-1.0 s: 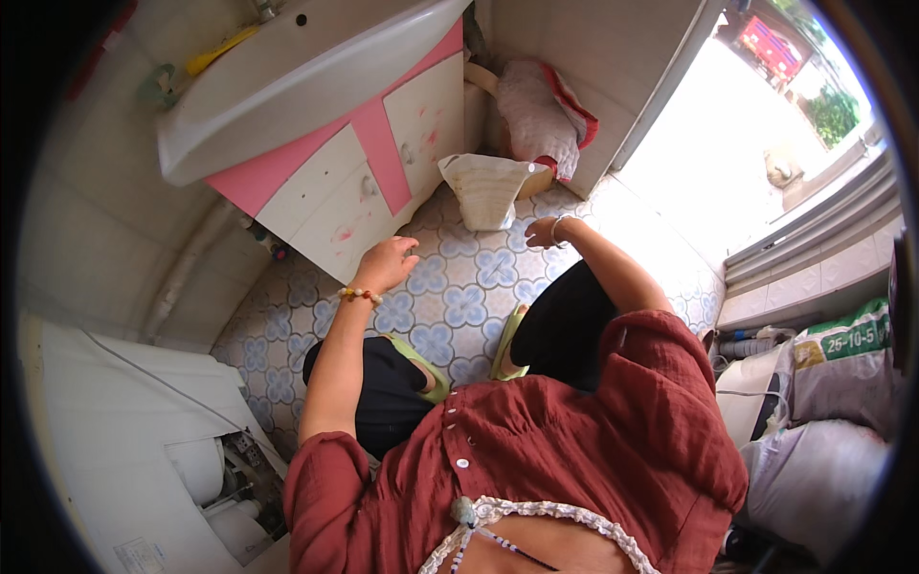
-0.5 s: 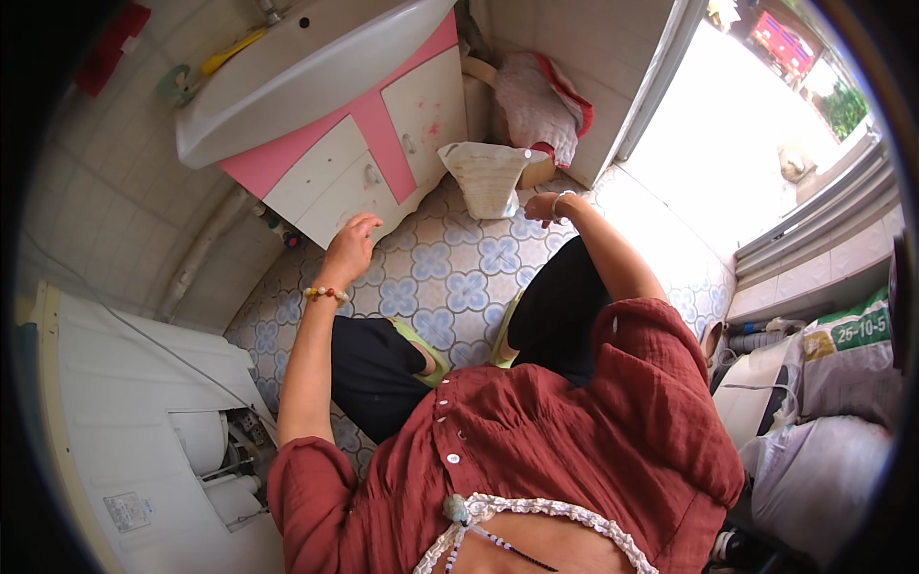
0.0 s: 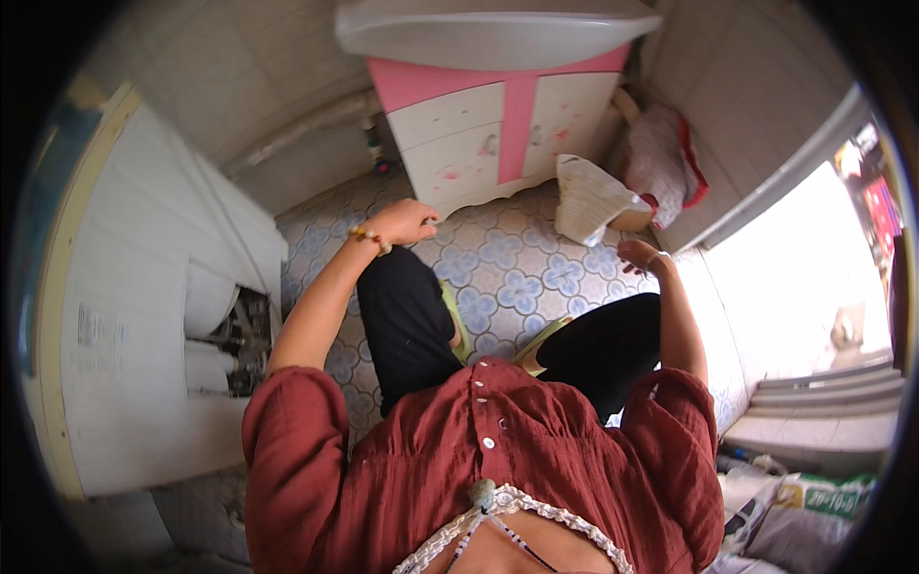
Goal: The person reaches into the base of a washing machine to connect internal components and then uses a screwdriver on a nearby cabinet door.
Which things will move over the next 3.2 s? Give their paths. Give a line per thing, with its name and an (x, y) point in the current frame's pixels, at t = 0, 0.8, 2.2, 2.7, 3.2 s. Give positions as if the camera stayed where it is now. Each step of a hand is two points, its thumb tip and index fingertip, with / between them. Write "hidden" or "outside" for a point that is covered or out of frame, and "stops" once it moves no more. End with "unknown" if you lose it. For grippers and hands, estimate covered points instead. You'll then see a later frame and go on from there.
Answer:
left hand: (428, 232)/(430, 220) (403, 239)/(400, 241) (399, 238)/(397, 237) (398, 238)/(397, 237) (409, 247)/(404, 251)
right hand: (614, 254)/(613, 254) (595, 247)/(596, 250) (590, 246)/(594, 253) (592, 246)/(596, 253) (601, 237)/(600, 228)

